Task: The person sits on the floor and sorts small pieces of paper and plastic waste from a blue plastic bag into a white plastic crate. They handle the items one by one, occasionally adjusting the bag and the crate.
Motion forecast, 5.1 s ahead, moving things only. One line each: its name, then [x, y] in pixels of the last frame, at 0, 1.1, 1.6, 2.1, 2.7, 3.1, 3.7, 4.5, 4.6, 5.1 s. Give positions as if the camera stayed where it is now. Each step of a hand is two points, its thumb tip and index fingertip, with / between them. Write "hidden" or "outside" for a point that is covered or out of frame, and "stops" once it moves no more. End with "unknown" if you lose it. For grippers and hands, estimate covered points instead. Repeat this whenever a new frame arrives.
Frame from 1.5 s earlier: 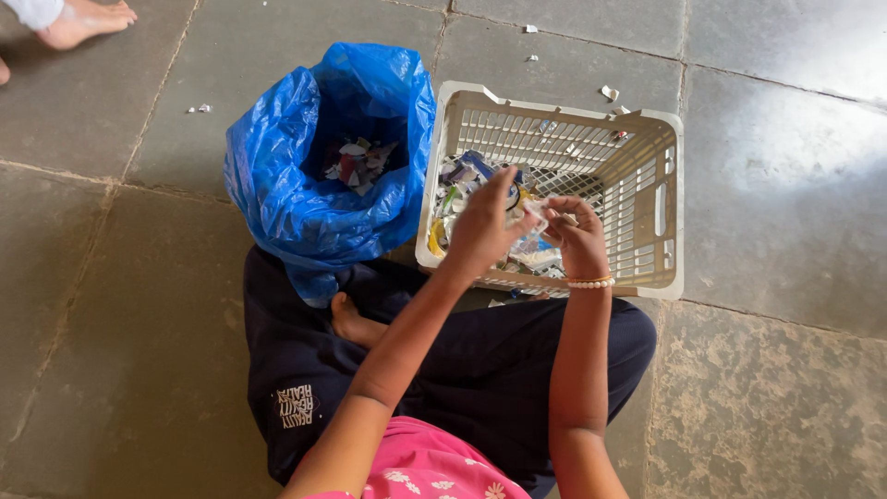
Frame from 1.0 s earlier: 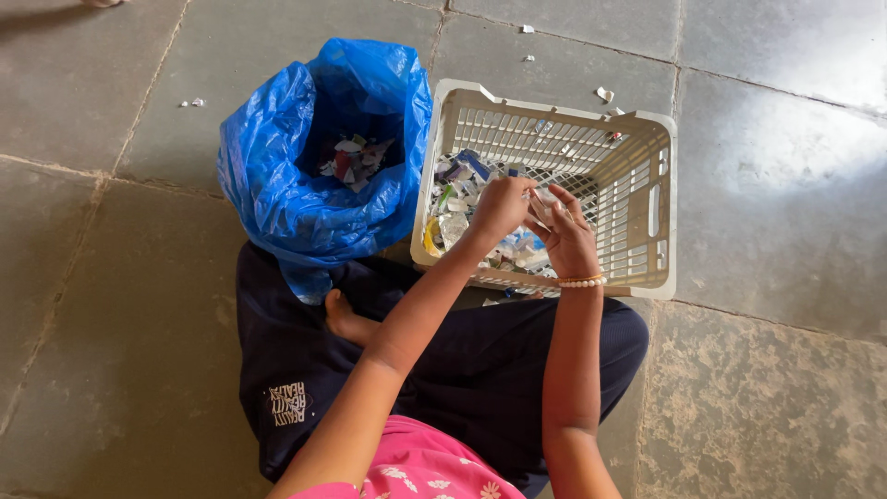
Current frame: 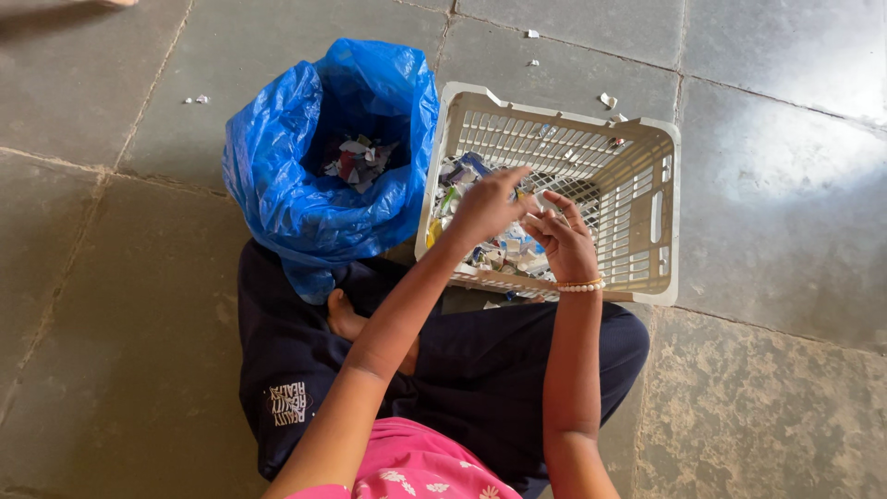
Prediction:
crumpled white paper scrap: hidden [532, 211] [495, 199] [487, 200] [476, 201] stops
left hand: [528, 198]/[524, 165] [535, 223]/[535, 217] [508, 196]/[504, 192] [498, 200]/[492, 191] [489, 202]/[480, 193] [488, 203]/[480, 196] [489, 207]/[484, 198] stops

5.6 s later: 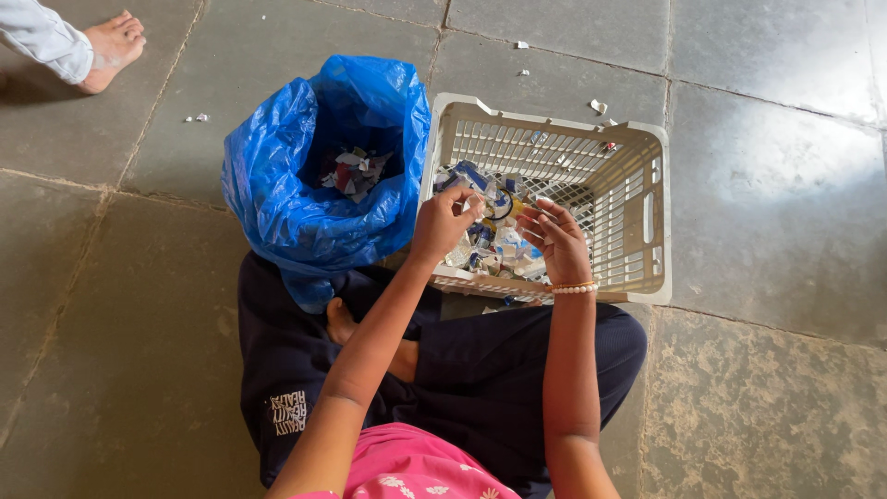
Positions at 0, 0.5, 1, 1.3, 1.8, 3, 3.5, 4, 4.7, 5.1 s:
handful of small paper scraps: [543, 208] [544, 207] [544, 226] [542, 228] [542, 229] [539, 228] [553, 217] [547, 223] hidden hidden
crumpled white paper scrap: [468, 205] [372, 157] [345, 160] [345, 160] [345, 160] hidden hidden hidden hidden hidden
left hand: [482, 207]/[478, 197] [384, 162]/[378, 146] [413, 186]/[391, 150] [452, 196]/[447, 170] [455, 199]/[458, 190] [492, 191]/[496, 184] [360, 160]/[367, 148] [544, 230]/[548, 200] [426, 163]/[409, 133] [479, 259]/[479, 239]
right hand: [543, 216]/[539, 203] [546, 217]/[543, 204] [549, 215]/[538, 200] [548, 218]/[553, 195] [548, 218]/[551, 195] [521, 228]/[529, 210] [546, 214]/[545, 206] [582, 207]/[548, 190] [585, 206]/[565, 186] [484, 230]/[492, 184]

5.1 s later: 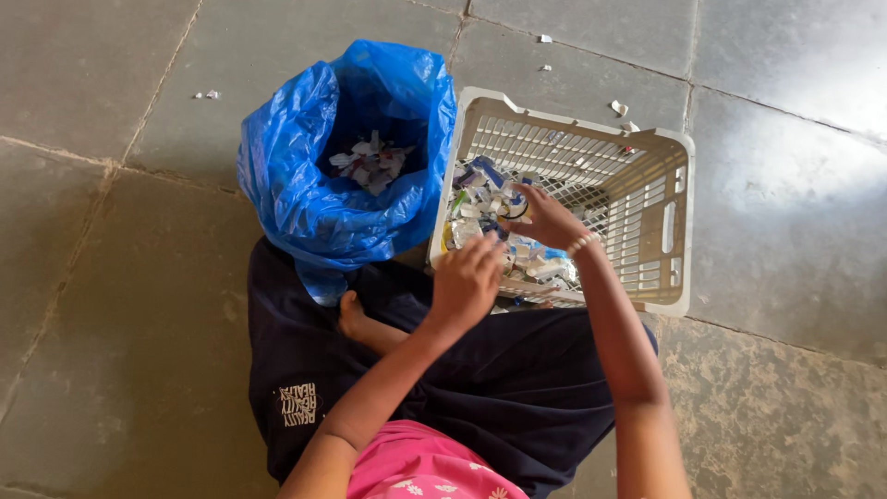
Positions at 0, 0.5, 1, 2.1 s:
left hand: [499, 263]/[500, 243] [503, 281]/[508, 267] [507, 280]/[507, 265] [522, 234]/[507, 197]
right hand: [502, 232]/[512, 186] [476, 262]/[462, 207] [529, 291]/[525, 273] [550, 219]/[550, 206]

